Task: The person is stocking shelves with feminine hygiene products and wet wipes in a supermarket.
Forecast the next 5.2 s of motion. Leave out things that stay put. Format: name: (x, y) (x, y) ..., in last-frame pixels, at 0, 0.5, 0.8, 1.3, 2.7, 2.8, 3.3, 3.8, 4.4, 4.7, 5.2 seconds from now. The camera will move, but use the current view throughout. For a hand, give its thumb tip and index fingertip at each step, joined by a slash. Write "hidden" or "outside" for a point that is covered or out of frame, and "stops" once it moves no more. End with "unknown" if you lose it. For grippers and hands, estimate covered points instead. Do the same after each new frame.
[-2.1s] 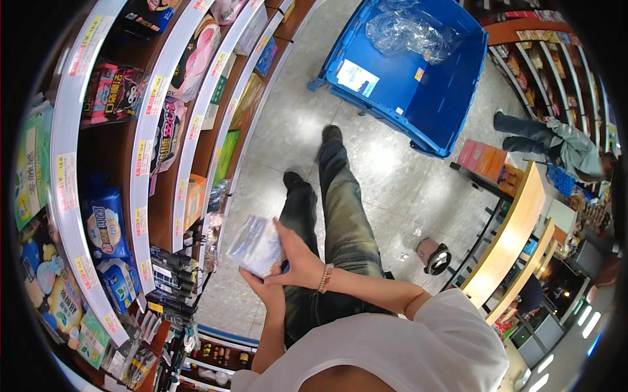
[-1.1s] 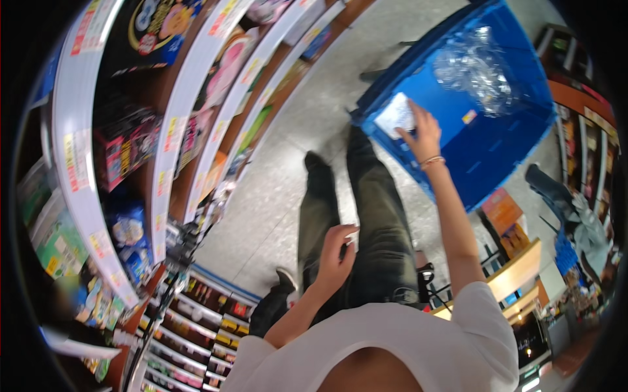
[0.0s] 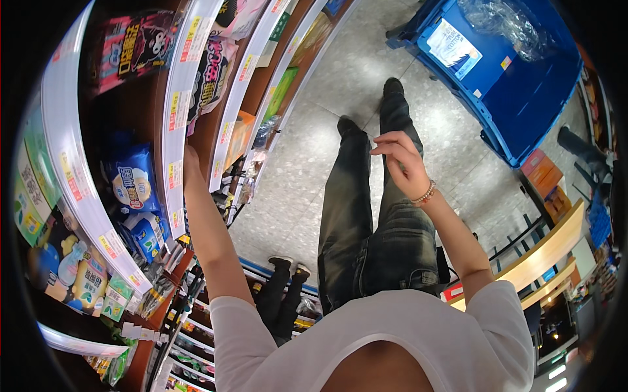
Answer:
small white cotton pad pack with pink edge: hidden (206, 173) (276, 199) (301, 173) (460, 92) (466, 93) (473, 87) stops
small white cotton pad pack with pink edge: hidden hidden hidden hidden hidden hidden hidden hidden (169, 140) (225, 187) (383, 154)
left hand: (166, 135)/(162, 135) (185, 181)/(192, 169) (261, 200)/(253, 191) (296, 206)/(279, 182) (393, 165)/(393, 150) (352, 156)/(350, 140) (180, 153)/(171, 153) (162, 106)/(152, 108) (167, 144)/(156, 145) (232, 194)/(232, 182) (387, 209)/(364, 160)
right hand: (393, 156)/(378, 152) (356, 174)/(340, 172) (299, 225)/(292, 182) (318, 209)/(322, 149) (463, 93)/(465, 78) (468, 86)/(469, 73) (495, 98)/(493, 90) (374, 211)/(362, 206) (376, 194)/(365, 192) (355, 207)/(349, 192) (390, 197)/(423, 148)

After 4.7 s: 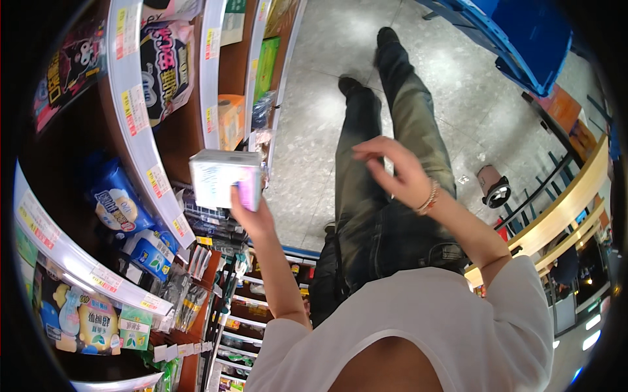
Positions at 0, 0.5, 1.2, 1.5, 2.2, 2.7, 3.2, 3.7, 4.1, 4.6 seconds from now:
small white cotton pad pack with pink edge: (226, 179) (396, 96) (465, 19) (471, 17) (480, 9) stops
black and pink Sofy pouch: (167, 69) (167, 69) (167, 69) (167, 69) (164, 69) (175, 100) (311, 128) (517, 14) outside hidden
left hand: (232, 185)/(230, 172) (412, 163)/(370, 108) (427, 134)/(415, 87) (419, 125)/(406, 85) (176, 101)/(163, 105) (176, 128)/(173, 121) (291, 174)/(280, 149) (380, 111)/(389, 105) (415, 84)/(424, 87) (211, 95)/(204, 96)
right hand: (374, 167)/(362, 150) (414, 146)/(440, 78) (468, 23)/(467, 2) (485, 17)/outside (438, 85)/(428, 68) (386, 131)/(365, 128) (348, 144)/(343, 109) (526, 61)/(504, 39) (506, 1)/outside (522, 16)/(510, 8)

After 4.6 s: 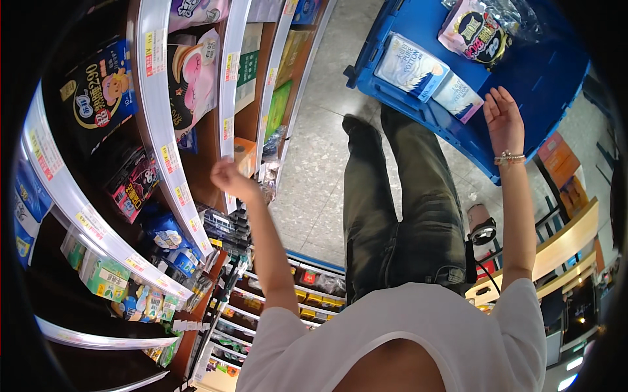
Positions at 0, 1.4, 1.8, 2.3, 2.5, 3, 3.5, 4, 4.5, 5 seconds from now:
blue and white pad pouch: (188, 142) (454, 151) (524, 29) (524, 29) (524, 29) (524, 29) hidden hidden hidden hidden
pink pouch with black and gold panel: (193, 83) (193, 83) (193, 83) (188, 77) (210, 94) (450, 124) (510, 41) stops
pale pink floral pouch: hidden hidden hidden hidden hidden (183, 56) (177, 65) (201, 71) (439, 142) (458, 155)
left hand: (230, 159)/(226, 159) (366, 192)/(365, 174) (271, 151)/(258, 141) (193, 99)/(189, 97) (202, 122)/(213, 105) (328, 128)/(327, 107) (175, 89)/(193, 90) (192, 119)/(194, 105) (339, 168)/(348, 147) (351, 133)/(358, 128)
right hand: (506, 100)/(497, 88) (457, 157)/(457, 142) (482, 143)/(468, 131) (469, 136)/(459, 128) (466, 133)/(454, 124) (470, 159)/(467, 141) (509, 132)/(491, 109) (499, 133)/(488, 113) (473, 151)/(445, 134) (456, 175)/(439, 153)

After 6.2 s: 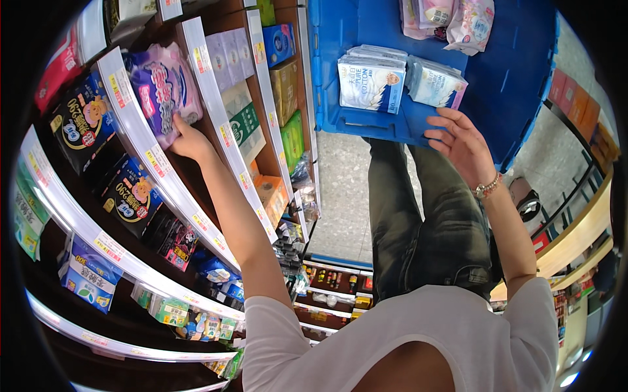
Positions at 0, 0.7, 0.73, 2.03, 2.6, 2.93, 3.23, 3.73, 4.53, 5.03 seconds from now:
pink and purple overnight pad pouch: (165, 90) (266, 164) (276, 163) (470, 7) stops
pink and purple overnight pad pouch: hidden (150, 92) (150, 92) (150, 87) (185, 136) (288, 147) (401, 85) outside stops
left hand: (177, 114)/(178, 119) (279, 201)/(287, 200) (298, 201)/(294, 200) (170, 101)/(165, 108) (201, 161)/(198, 149) (293, 208)/(288, 187) (384, 195)/(371, 170) (400, 205)/(404, 192) (379, 194)/(380, 192) (379, 196)/(383, 192)
right hand: (458, 123)/(439, 111) (429, 158)/(406, 132) (427, 171)/(402, 134) (469, 123)/(458, 100) (453, 128)/(439, 109) (416, 189)/(388, 139) (436, 143)/(421, 116) (438, 125)/(430, 100) (406, 125)/(406, 107) (425, 106)/(427, 92)

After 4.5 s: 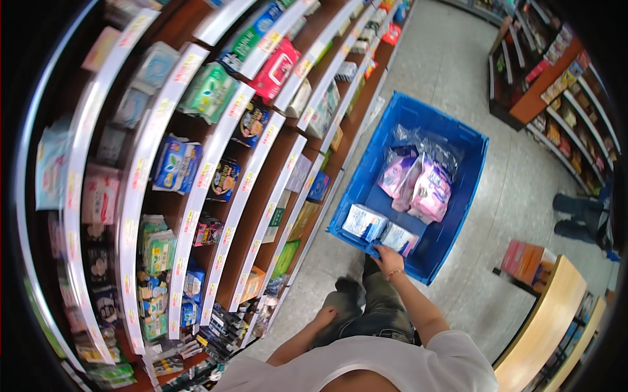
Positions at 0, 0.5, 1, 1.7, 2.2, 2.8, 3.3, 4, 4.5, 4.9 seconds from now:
left hand: (336, 311)/(337, 311) (335, 312)/(339, 312) (369, 367)/(372, 369) (356, 358)/(355, 358) (357, 360)/(357, 360) stops
right hand: (373, 258)/(376, 247) (388, 253)/(392, 244) (404, 252)/(406, 235) (416, 263)/(420, 237) (415, 268)/(419, 238) (416, 272)/(417, 240) (417, 272)/(417, 242) (418, 270)/(417, 242) stops

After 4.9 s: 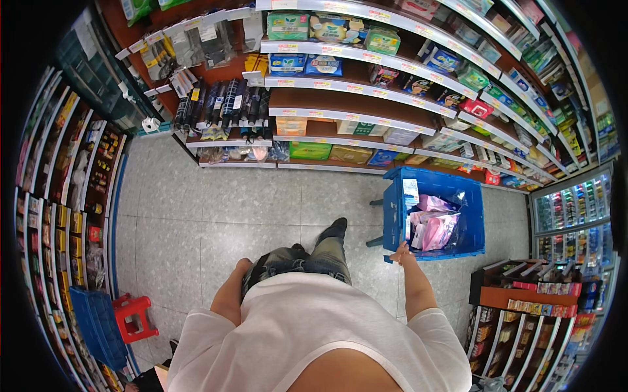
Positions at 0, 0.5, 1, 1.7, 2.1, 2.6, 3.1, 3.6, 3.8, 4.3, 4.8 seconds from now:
left hand: (255, 265)/(251, 266) (255, 266)/(251, 267) (254, 265)/(250, 266) (251, 267)/(247, 267) (254, 269)/(249, 269) (269, 260)/(264, 261) (293, 235)/(287, 236) (322, 217)/(321, 219) (320, 214)/(319, 216) (330, 193)/(328, 197) (317, 201)/(315, 204)
right hand: (390, 256)/(406, 242) (391, 255)/(407, 243) (391, 256)/(405, 243) (391, 260)/(404, 243) (390, 259)/(405, 245) (382, 263)/(402, 248) (378, 251)/(386, 249) (399, 206)/(406, 211) (396, 209)/(404, 212) (401, 208)/(409, 208) (404, 212)/(409, 212)

